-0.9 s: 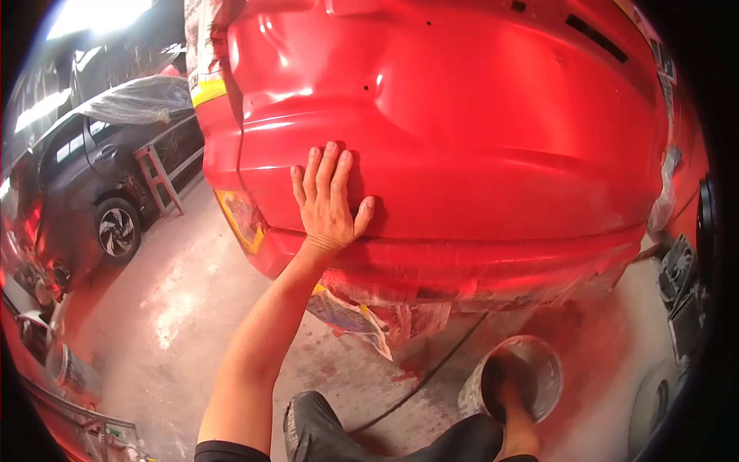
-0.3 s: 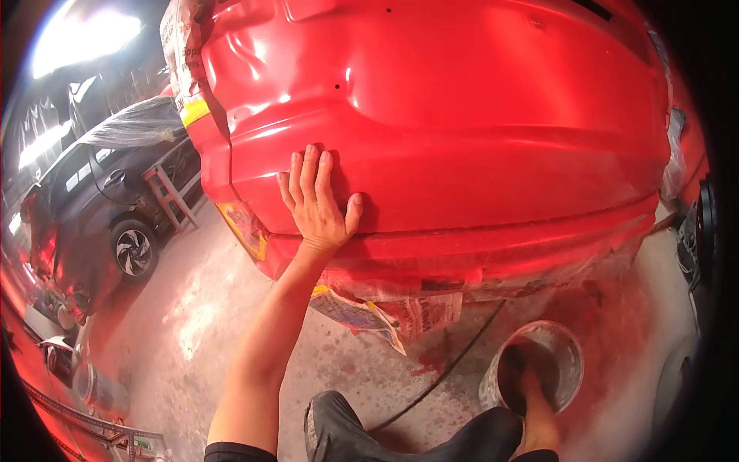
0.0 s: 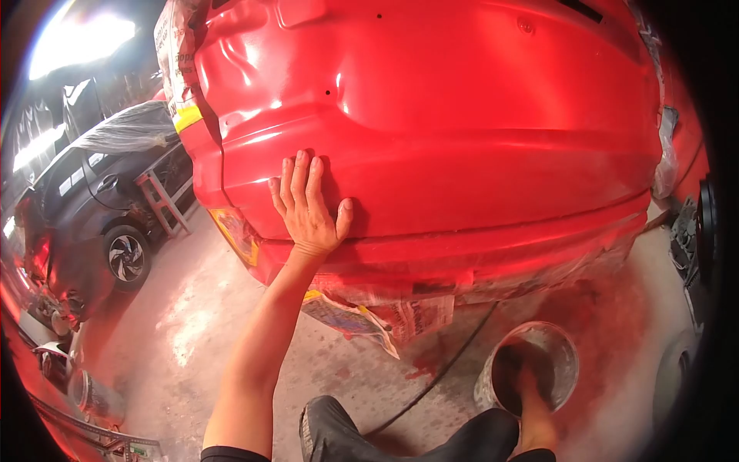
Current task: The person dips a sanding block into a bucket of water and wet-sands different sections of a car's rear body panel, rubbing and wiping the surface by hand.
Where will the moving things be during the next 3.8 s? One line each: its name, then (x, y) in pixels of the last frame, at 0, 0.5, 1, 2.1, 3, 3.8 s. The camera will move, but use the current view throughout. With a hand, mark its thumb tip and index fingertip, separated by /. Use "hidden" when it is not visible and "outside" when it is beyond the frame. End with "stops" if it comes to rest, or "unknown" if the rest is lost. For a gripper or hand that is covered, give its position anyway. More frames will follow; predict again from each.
dark sanding block: hidden hidden hidden (571, 161) (467, 146) (556, 149)
right hand: (509, 371)/(526, 356) (539, 361)/(538, 360) (522, 359)/(528, 354) (553, 161)/(566, 136) (436, 191)/(444, 147) (531, 152)/(546, 137)

